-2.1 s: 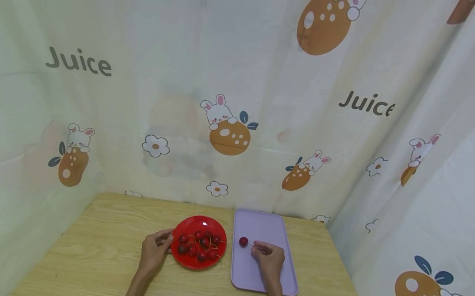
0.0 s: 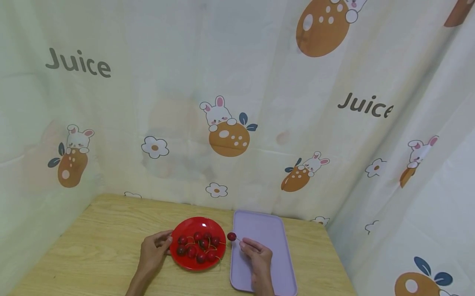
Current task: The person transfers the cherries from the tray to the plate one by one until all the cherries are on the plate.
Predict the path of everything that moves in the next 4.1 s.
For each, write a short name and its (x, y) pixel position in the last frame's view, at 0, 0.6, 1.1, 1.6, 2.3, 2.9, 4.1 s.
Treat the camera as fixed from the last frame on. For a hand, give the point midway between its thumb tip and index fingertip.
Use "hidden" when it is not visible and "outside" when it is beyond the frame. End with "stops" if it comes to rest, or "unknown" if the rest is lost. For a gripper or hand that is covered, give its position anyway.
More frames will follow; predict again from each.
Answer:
dark red cherry: (232, 237) (224, 236) (222, 237) (215, 235) (207, 230) (200, 229) (191, 231)
right hand: (250, 238) (243, 236) (241, 236) (235, 233) (225, 227) (218, 227) (208, 229)

